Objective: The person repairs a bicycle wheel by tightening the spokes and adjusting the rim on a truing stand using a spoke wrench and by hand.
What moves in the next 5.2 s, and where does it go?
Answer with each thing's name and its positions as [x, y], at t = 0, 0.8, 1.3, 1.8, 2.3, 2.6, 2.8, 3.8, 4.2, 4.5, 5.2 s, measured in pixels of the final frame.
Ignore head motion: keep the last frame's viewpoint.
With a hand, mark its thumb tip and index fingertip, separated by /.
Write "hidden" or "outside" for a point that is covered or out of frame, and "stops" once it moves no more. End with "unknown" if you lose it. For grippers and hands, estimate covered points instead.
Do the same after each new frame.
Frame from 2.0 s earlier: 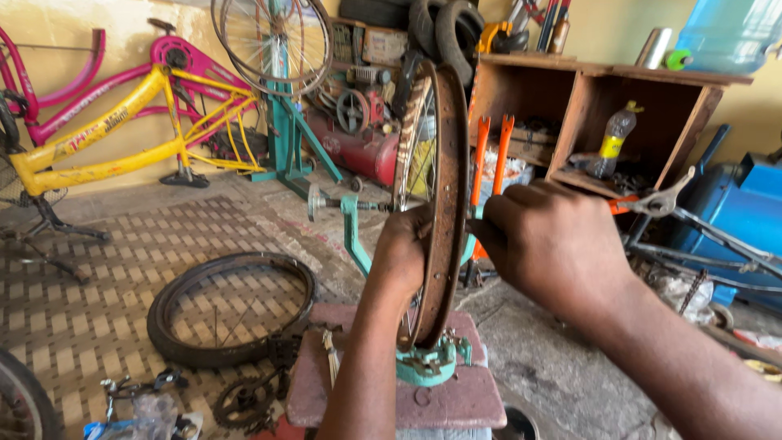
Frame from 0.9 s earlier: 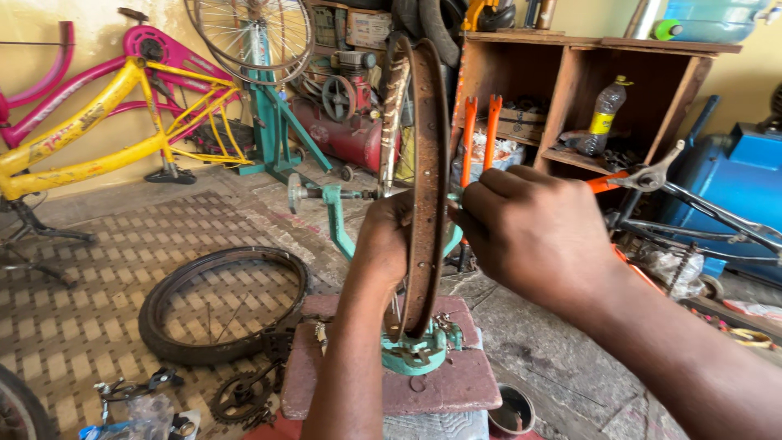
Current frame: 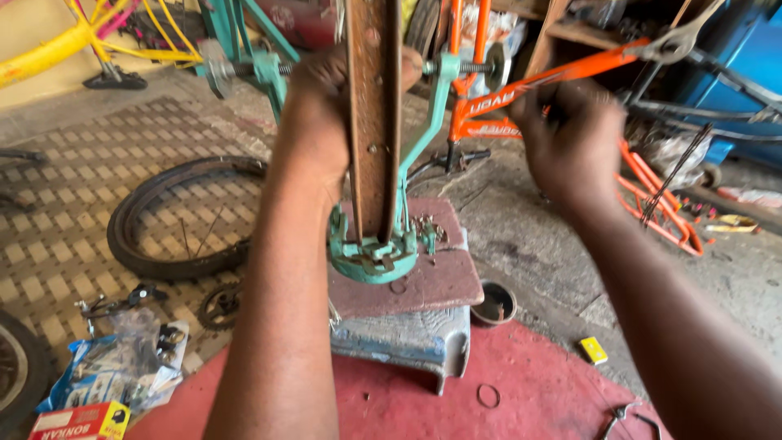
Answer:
rusty spoked bicycle wheel: [374, 110] [369, 124] [368, 48] [356, 46] [363, 46] [363, 39] [365, 40] [361, 46] [369, 73] [375, 105] [372, 121]
ring-shaped spoke wrench: [552, 116] [534, 151] [525, 168] [568, 128] [525, 108] [497, 111] [499, 110] hidden hidden [546, 115] hidden
left hand: [412, 69]/[412, 62] [404, 68]/[408, 64] [407, 95]/[407, 81] [399, 99]/[404, 92] [404, 101]/[401, 90] [407, 95]/[409, 90] [408, 97]/[409, 92] [399, 98]/[406, 95] [401, 99]/[410, 94] [419, 81]/[414, 74] [416, 66]/[408, 58]
right hand: [522, 100]/[525, 111] [435, 254]/[435, 247] [519, 137]/[516, 136] [609, 69]/[576, 70] [469, 101]/[469, 81] [440, 111]/[442, 91] [445, 107]/[447, 90] [422, 97]/[443, 86] [443, 110]/[438, 101] [515, 111]/[517, 110] [429, 243]/[427, 240]

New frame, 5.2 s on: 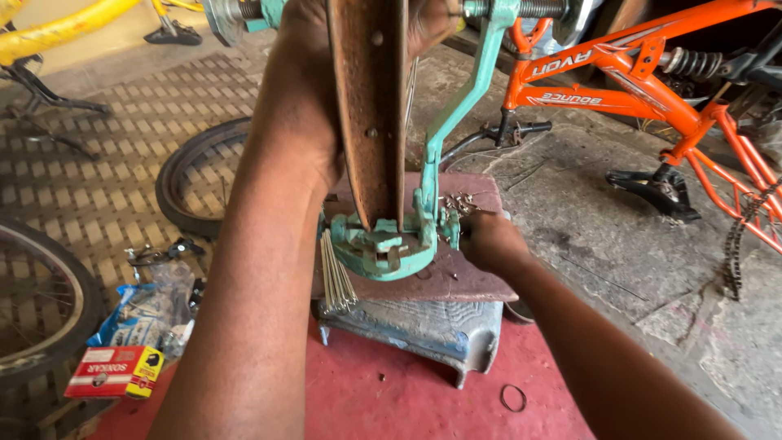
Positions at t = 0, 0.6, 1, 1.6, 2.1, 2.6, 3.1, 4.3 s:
rusty spoked bicycle wheel: [370, 104] [383, 21] [365, 8] [377, 4] [383, 9] [379, 8] [373, 21] [423, 110]
ring-shaped spoke wrench: hidden hidden [717, 100] [646, 93] [572, 87] [559, 94] hidden [535, 126]
left hand: [434, 21]/[422, 9] [435, 70]/[437, 55] [423, 67]/[425, 50] [421, 62]/[428, 48] [427, 57]/[431, 47] [423, 61]/[427, 51] [395, 60]/[417, 57] [365, 3]/[374, 34]
right hand: [464, 237]/[462, 234] [553, 130]/[555, 126] outside [585, 18]/[567, 10] [483, 66]/[481, 29] [471, 51]/[464, 14] [434, 72]/[458, 59] [494, 120]/[507, 117]

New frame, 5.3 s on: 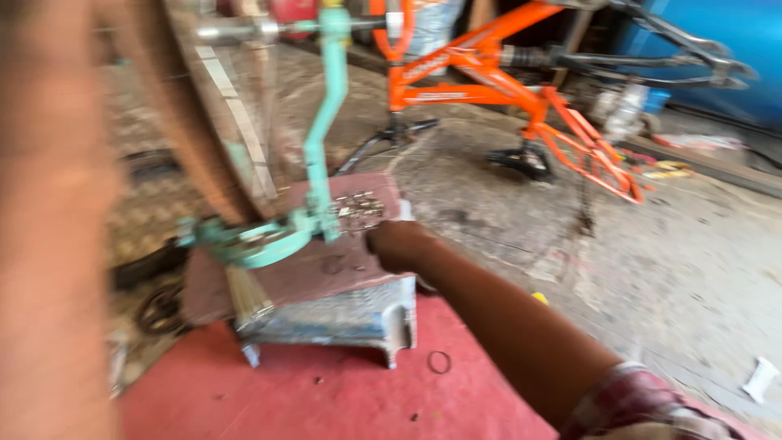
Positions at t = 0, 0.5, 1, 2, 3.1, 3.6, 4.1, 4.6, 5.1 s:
rusty spoked bicycle wheel: [202, 98] [182, 97] [162, 97] [210, 155] stops
small round metal bowl: [436, 272] [436, 272] [436, 272] [436, 272] [436, 272] [436, 272] [436, 272] [436, 272] [440, 217]
ring-shaped spoke wrench: hidden hidden hidden hidden [354, 257] [333, 243] stops
right hand: [389, 254]/[376, 249] [399, 259]/[392, 251] [408, 253]/[398, 246] [315, 265]/[313, 249] [362, 255]/[362, 233] [440, 211]/[444, 200] [388, 205]/[389, 195] [432, 198]/[437, 195] [457, 218]/[460, 213]

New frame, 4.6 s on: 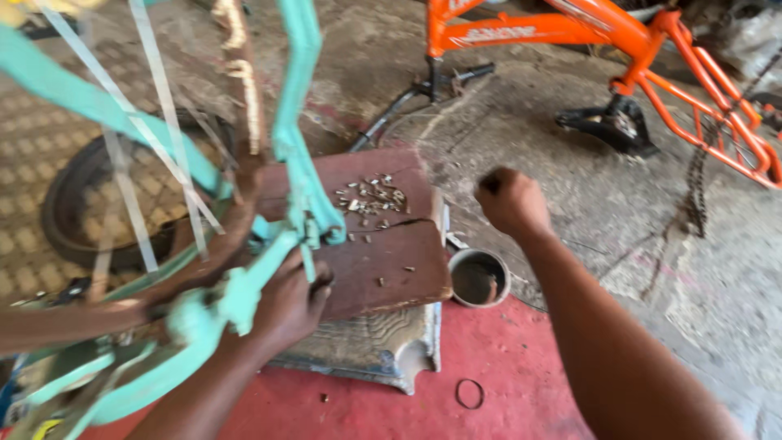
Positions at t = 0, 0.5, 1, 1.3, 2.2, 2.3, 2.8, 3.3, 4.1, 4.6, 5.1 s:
small round metal bowl: [478, 279] [481, 227] [524, 247] [507, 247] stops
pile of spoke nipples: [373, 197] [373, 197] [373, 197] [373, 197] [373, 197] [360, 195] hidden hidden hidden hidden [353, 255]
left hand: [328, 287]/[325, 279] [379, 297]/[397, 281] [381, 280]/[380, 274] [382, 277]/[380, 273] [376, 269]/[371, 270] [376, 269]/[371, 269] [372, 265]/[367, 264] [378, 267]/[374, 267] [345, 251]/[344, 247] [337, 244]/[327, 241] [337, 257]/[335, 245]
right hand: [475, 194]/[482, 189] [507, 224]/[512, 217] [544, 238]/[552, 244] [453, 201]/[467, 171] [371, 191]/[374, 155] [370, 202]/[375, 158] [346, 216]/[326, 196] [353, 204]/[340, 183] [343, 238]/[337, 203] [356, 246]/[346, 213] [387, 250]/[368, 214]

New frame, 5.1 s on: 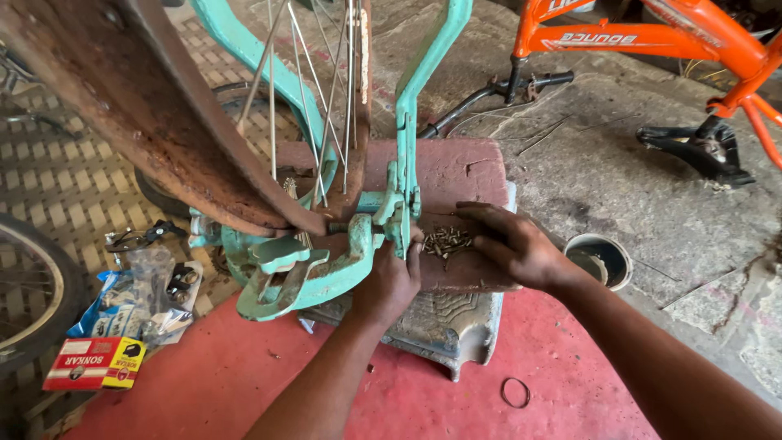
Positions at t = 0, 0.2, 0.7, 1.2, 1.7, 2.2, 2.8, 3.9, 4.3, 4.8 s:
left hand: [416, 244]/[414, 233] [428, 253]/[429, 224] [437, 258]/[432, 228] [448, 270]/[439, 243] [455, 272]/[440, 232] [455, 272]/[437, 234] [453, 276]/[435, 241] [432, 259]/[423, 240] [424, 255]/[412, 238] [424, 252]/[410, 234]
right hand: [473, 243]/[457, 206] [457, 286]/[441, 229] [479, 245]/[465, 223] [484, 227]/[464, 225] [481, 225]/[464, 229] [482, 223]/[473, 229] [469, 232]/[467, 237] [460, 224]/[455, 220] [436, 252]/[427, 237] [436, 253]/[430, 242]

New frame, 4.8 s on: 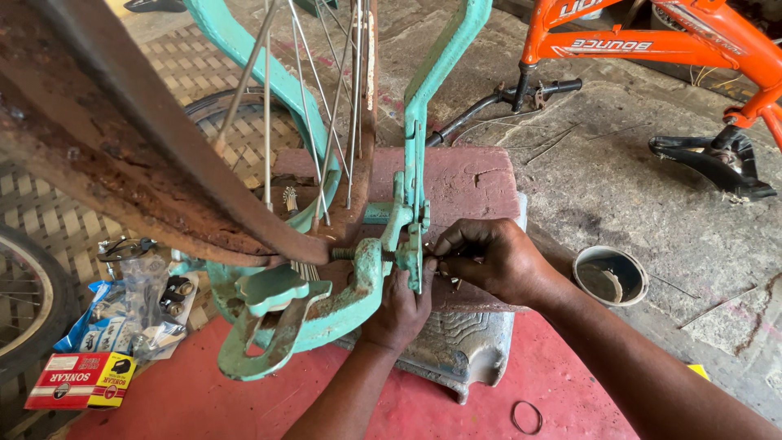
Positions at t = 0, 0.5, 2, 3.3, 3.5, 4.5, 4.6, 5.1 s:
left hand: [433, 266]/[419, 246] [416, 281]/[411, 266] [416, 264]/[407, 248] [415, 261]/[410, 244] [415, 261]/[410, 245] [426, 271]/[429, 249] stops
right hand: [445, 267]/[439, 256] [489, 219]/[484, 214] [490, 230]/[468, 232] [478, 235]/[471, 233] [473, 234]/[475, 233] [475, 241]/[465, 243] [480, 240]/[471, 245] [469, 249]/[465, 248]

